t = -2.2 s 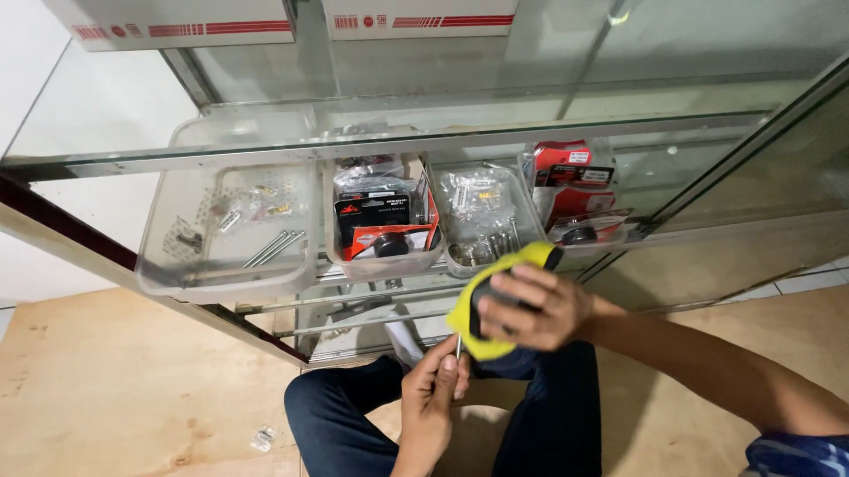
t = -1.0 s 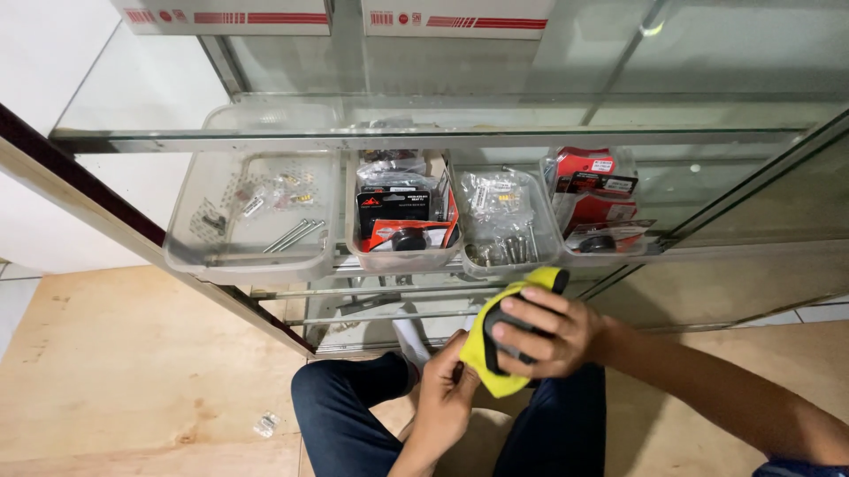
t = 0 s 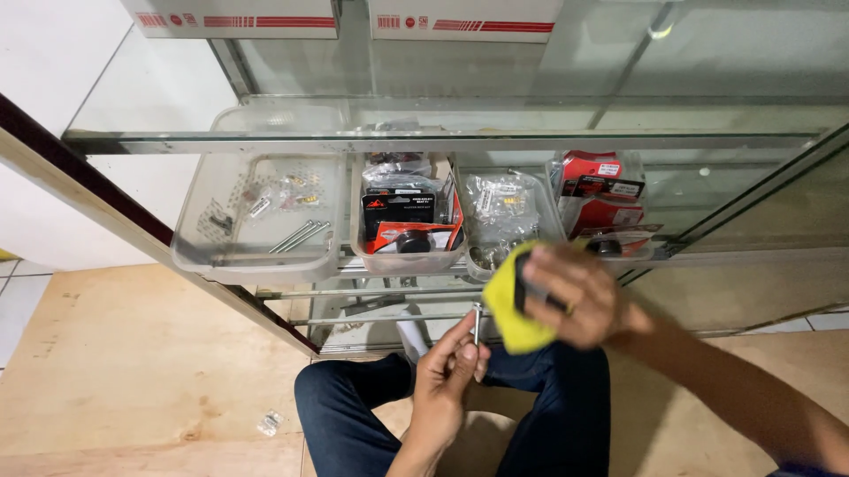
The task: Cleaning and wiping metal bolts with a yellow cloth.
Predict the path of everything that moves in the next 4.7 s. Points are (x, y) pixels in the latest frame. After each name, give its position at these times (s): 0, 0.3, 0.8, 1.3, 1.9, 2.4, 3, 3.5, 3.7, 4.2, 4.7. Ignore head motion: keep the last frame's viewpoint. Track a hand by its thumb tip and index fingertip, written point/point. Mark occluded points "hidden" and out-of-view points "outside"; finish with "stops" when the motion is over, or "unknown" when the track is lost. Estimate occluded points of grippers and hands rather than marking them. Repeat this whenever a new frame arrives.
yellow and grey cloth: (520, 298) (509, 324) (503, 351) (529, 291) (523, 261) (519, 317) (500, 359) (524, 356) (518, 338) (531, 351) (531, 354)
long silver bolt: (476, 327) (477, 323) (478, 316) (483, 346) (484, 342) (474, 354) (482, 358) (488, 360) (491, 361) (490, 365) hidden
left hand: (478, 350)/(478, 317) (481, 354)/(481, 322) (478, 347)/(477, 314) (483, 355)/(489, 328) (483, 356)/(491, 326) (473, 360)/(484, 336) (475, 369)/(483, 355) (482, 366)/(499, 364) (480, 374)/(497, 375) (477, 380)/(492, 367) (495, 379)/(511, 379)
right hand: (515, 301)/(520, 283) (502, 343)/(504, 338) (510, 367)/(507, 363) (524, 300)/(529, 282) (531, 286)/(526, 264) (512, 336)/(503, 341) (497, 390)/(486, 386) (524, 367)/(523, 368) (523, 352)/(519, 337) (531, 371)/(532, 357) (521, 362)/(536, 360)

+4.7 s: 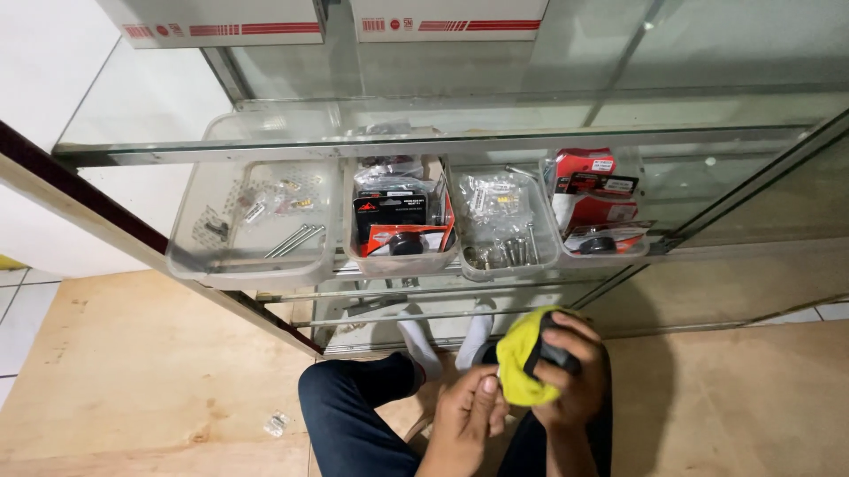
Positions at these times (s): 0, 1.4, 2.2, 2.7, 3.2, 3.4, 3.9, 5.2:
yellow and grey cloth: (529, 358) (533, 340) (500, 369) (507, 369) (523, 357) (521, 360) (515, 383) (522, 377)
long silver bolt: hidden (498, 368) (470, 351) (477, 338) (481, 340) (486, 339) (499, 336) hidden
left hand: (495, 383)/(512, 383) (485, 396)/(499, 375) (466, 372)/(479, 370) (473, 360)/(488, 370) (484, 364)/(495, 376) (495, 365)/(502, 387) (490, 367)/(493, 365) (482, 371)/(495, 348)
right hand: (519, 366)/(535, 364) (530, 339)/(541, 342) (485, 371)/(510, 372) (522, 374)/(527, 346) (525, 351)/(536, 339) (497, 354)/(525, 351) (500, 385)/(526, 384) (509, 388)/(522, 385)

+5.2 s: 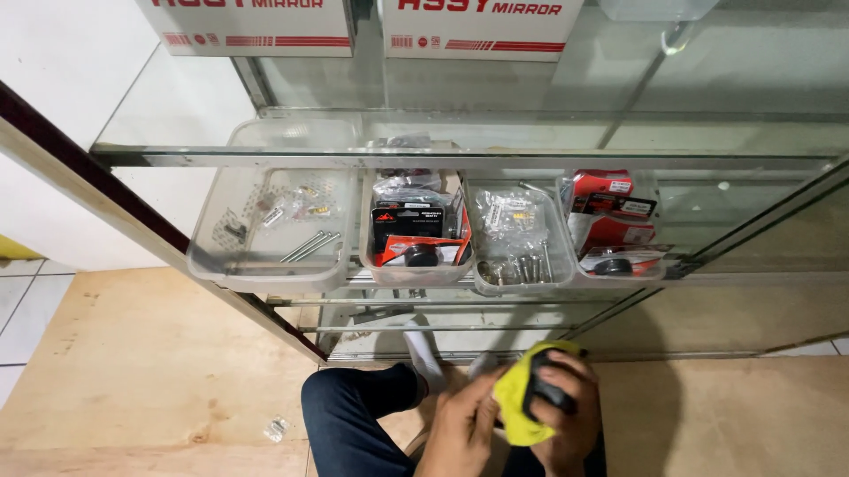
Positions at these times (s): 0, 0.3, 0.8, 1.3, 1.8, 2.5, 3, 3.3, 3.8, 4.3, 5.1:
yellow and grey cloth: (531, 391) (572, 359) (554, 354) (548, 363) (511, 331) (499, 383) (504, 375) (504, 357) (489, 401) (493, 360) (495, 394)
long silver bolt: hidden (508, 372) (521, 399) (517, 403) (478, 388) (473, 392) (470, 396) (474, 400) (454, 406) (433, 412) (492, 405)
left hand: (491, 383)/(505, 361) (513, 404)/(512, 369) (513, 415)/(525, 396) (500, 415)/(514, 399) (475, 411)/(484, 383) (467, 414)/(476, 385) (467, 414)/(471, 380) (474, 421)/(482, 390) (482, 430)/(473, 386) (447, 410)/(436, 406) (481, 429)/(492, 404)
right hand: (518, 402)/(531, 399) (572, 357)/(580, 357) (553, 354)/(563, 353) (559, 363)/(556, 360) (540, 343)/(518, 328) (509, 388)/(503, 385) (512, 388)/(508, 372) (516, 370)/(507, 364) (501, 429)/(489, 424) (487, 378)/(491, 338) (493, 386)/(482, 373)

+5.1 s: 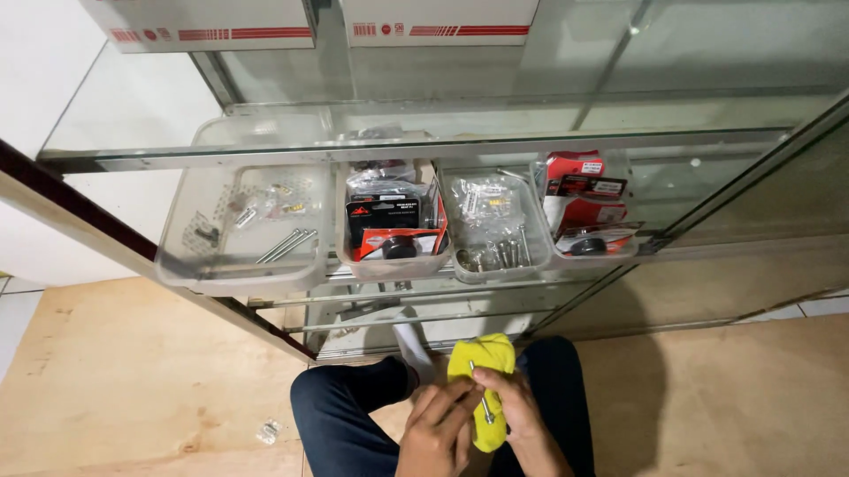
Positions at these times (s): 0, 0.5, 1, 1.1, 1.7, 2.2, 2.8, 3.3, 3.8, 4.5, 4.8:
yellow and grey cloth: (483, 382) (490, 374) (516, 347) (537, 316) (521, 341) (520, 329) (498, 382) (497, 368) (439, 349) stops
long silver bolt: (480, 392) (472, 383) (487, 390) (495, 375) (474, 346) (472, 349) (476, 336) (456, 349) (436, 362) hidden hidden
left hand: (470, 417)/(480, 392) (468, 413)/(463, 396) (484, 401)/(499, 388) (483, 405)/(500, 383) (466, 377)/(482, 350) (467, 379)/(482, 353) (463, 379)/(478, 353) (464, 382)/(480, 364) (421, 373)/(419, 359) (513, 232)/(515, 230) (517, 224)/(518, 229)
right hand: (481, 374)/(470, 362) (488, 369)/(488, 352) (521, 353)/(523, 353) (536, 329)/(549, 307) (517, 355)/(526, 333) (517, 350)/(534, 321) (510, 393)/(511, 383) (498, 386)/(493, 381) (451, 365)/(448, 337) (445, 365)/(436, 339) (442, 368)/(435, 342)

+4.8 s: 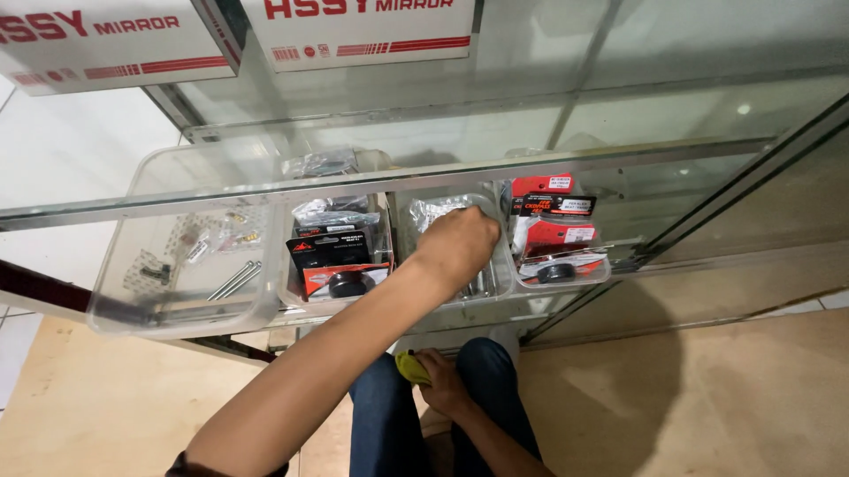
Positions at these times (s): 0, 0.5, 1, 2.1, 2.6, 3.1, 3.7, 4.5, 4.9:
yellow and grey cloth: (413, 367) (414, 364) (410, 361) (416, 363) (458, 366) (476, 455) (487, 459) (509, 395) (496, 457)
long silver bolt: hidden hidden hidden (187, 249) (344, 386) (462, 397) (468, 408) (475, 421) (477, 407)
left hand: (476, 242)/(479, 247) (461, 268)/(485, 254) (210, 249)/(209, 261) (148, 287)/(170, 266) (343, 411)/(357, 412) (461, 446)/(464, 410) (470, 452)/(475, 411) (470, 437)/(490, 430) (477, 461)/(480, 449)
right hand: (422, 383)/(414, 356) (422, 377)/(416, 352) (417, 371)/(411, 350) (423, 372)/(419, 348) (462, 370)/(457, 353) (487, 467)/(478, 464) outside (511, 424)/(489, 421) outside

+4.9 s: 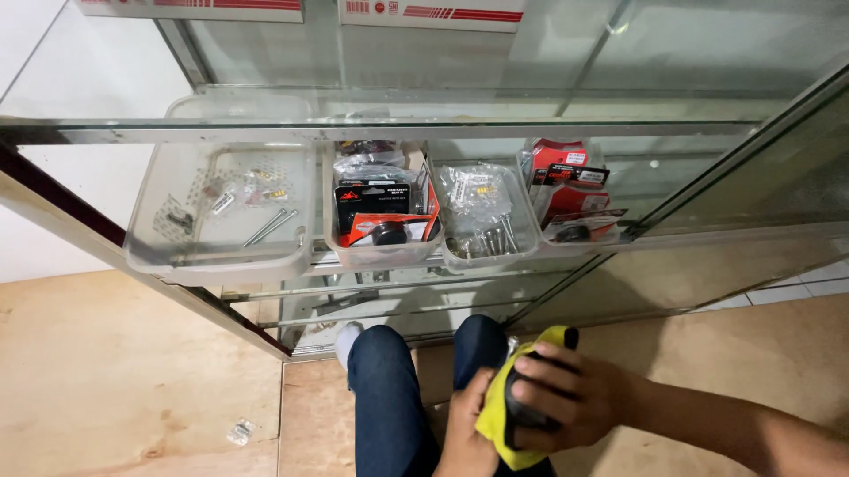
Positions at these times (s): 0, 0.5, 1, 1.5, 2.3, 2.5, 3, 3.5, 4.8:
yellow and grey cloth: (523, 397) (533, 372) (567, 280) (545, 333) (557, 358) (540, 385) (532, 397) (528, 358) (503, 332)
long silver bolt: (511, 348) (496, 355) (516, 376) (510, 374) (503, 360) (504, 357) (506, 351) (490, 342) hidden
left hand: (515, 393)/(513, 386) (494, 382)/(502, 369) (507, 389)/(517, 405) (509, 399)/(516, 378) (505, 393)/(503, 354) (507, 400)/(523, 377) (500, 390)/(506, 356) (486, 385)/(487, 347) (483, 348)/(485, 318)
right hand: (523, 422)/(513, 418) (536, 408)/(537, 393) (552, 314)/(546, 305) (542, 368)/(544, 348) (540, 409)/(528, 410) (538, 409)/(528, 409) (534, 426)/(521, 427) (542, 366)/(532, 361) (512, 345)/(500, 341)

